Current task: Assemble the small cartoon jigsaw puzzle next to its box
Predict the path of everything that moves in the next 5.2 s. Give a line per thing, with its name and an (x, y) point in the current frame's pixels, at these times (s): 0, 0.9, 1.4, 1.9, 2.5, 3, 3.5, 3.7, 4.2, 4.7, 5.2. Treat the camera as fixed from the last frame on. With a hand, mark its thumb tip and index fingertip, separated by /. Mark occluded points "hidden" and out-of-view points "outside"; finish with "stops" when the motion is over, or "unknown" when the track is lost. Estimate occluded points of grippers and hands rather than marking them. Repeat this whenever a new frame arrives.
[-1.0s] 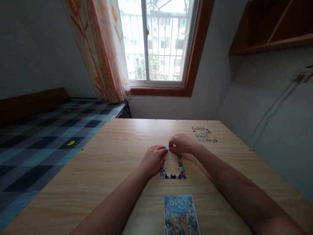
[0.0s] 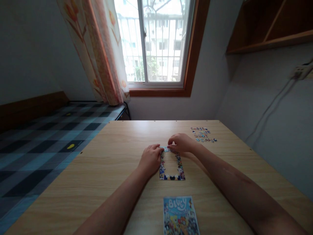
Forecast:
small pale blue puzzle piece: hidden (197, 140) (197, 140) (201, 140) (203, 142) (206, 148) (186, 150) (174, 154) (169, 157) stops
left hand: (160, 153)/(164, 149) (161, 151)/(165, 148) (160, 151)/(164, 148) (160, 152)/(164, 147) (162, 153)/(164, 147) (165, 156)/(167, 151) (167, 159)/(169, 154) (166, 158)/(169, 154) (165, 157)/(169, 154) (165, 157)/(168, 154) (163, 157)/(170, 156)
right hand: (169, 145)/(170, 145) (174, 138)/(175, 141) (205, 147)/(203, 144) (203, 142)/(201, 141) (204, 144)/(204, 144) (207, 148)/(207, 149) (187, 151)/(187, 150) (175, 154)/(174, 153) (171, 156)/(168, 156) (171, 155)/(169, 155) (173, 154)/(171, 148)

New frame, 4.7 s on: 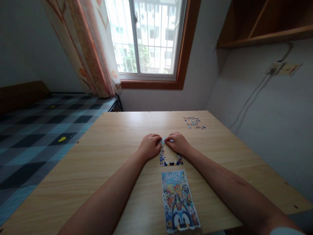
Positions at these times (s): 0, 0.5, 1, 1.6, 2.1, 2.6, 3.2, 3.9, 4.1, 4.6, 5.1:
blue and white puzzle piece: hidden hidden (189, 127) (189, 127) (189, 127) (189, 127) (189, 127) (185, 129) (182, 128) (166, 140) (167, 140)
right hand: (166, 141)/(164, 142) (167, 140)/(166, 136) (166, 141)/(165, 133) (172, 134)/(166, 130) (169, 137)/(166, 133) (169, 134)/(165, 131) (191, 131)/(190, 125) (186, 130)/(186, 129) (183, 129)/(183, 130) (167, 140)/(165, 139) (168, 140)/(165, 140)

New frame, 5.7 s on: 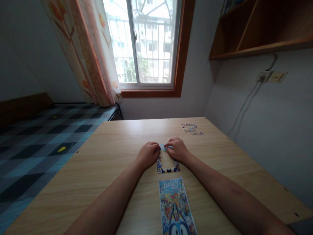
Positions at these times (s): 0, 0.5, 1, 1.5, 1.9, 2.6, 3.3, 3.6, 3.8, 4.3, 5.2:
left hand: (158, 151)/(161, 151) (158, 151)/(161, 151) (158, 150)/(161, 150) (160, 150)/(163, 146) stops
right hand: (167, 147)/(164, 147) (165, 150)/(165, 149) (166, 146)/(165, 146) (182, 133)/(180, 134) (175, 140)/(173, 141) (175, 139)/(174, 139) (184, 126)/(183, 126) (189, 124)/(189, 123) (191, 127)/(190, 126) (191, 126)/(190, 125) (189, 127)/(189, 128)

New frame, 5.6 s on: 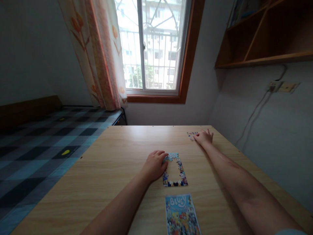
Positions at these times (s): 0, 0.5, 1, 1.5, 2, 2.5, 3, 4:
multicolored puzzle piece: (195, 136) (193, 137) (177, 147) (177, 158) (175, 157) stops
right hand: (194, 135)/(195, 136) (194, 137)/(195, 137) (179, 147)/(179, 147) (179, 161)/(177, 159) (180, 157)/(172, 157) (179, 152)/(175, 153) (179, 153)/(172, 151) (174, 158)/(174, 157)

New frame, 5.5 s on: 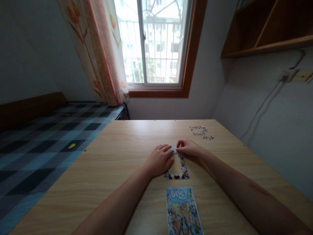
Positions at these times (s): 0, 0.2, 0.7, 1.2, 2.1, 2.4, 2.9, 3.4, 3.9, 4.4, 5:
left hand: (173, 160)/(176, 153) (175, 161)/(178, 154) (174, 160)/(176, 152) (174, 159)/(177, 154) (176, 160)/(177, 151) (175, 160)/(177, 152) (162, 142)/(163, 137) stops
right hand: (177, 151)/(177, 150) (177, 152)/(177, 151) (177, 150)/(179, 150) (175, 149)/(180, 150) (177, 148)/(181, 150) (181, 139)/(184, 143) (205, 132)/(204, 131) (202, 133)/(201, 131) stops

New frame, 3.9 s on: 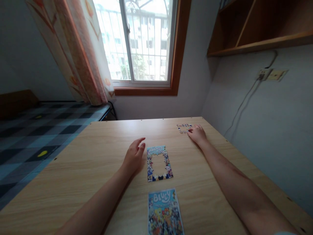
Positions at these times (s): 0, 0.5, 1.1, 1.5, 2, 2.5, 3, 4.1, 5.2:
dark blue puzzle piece: hidden hidden (187, 133) (187, 132) (187, 133) (162, 151) (160, 174) stops
left hand: (143, 143)/(146, 139) (144, 143)/(146, 139) (144, 144)/(147, 140) (144, 144)/(147, 140) (144, 144)/(147, 140) (150, 153)/(152, 145) (155, 174)/(157, 151) (156, 177)/(159, 153) (157, 170)/(158, 153)
right hand: (188, 132)/(188, 131) (188, 132)/(189, 131) (189, 132)/(188, 131) (189, 132)/(189, 132) (188, 132)/(188, 132) (167, 152)/(163, 152) (163, 178)/(162, 173) (164, 176)/(159, 175) (163, 172)/(163, 170)

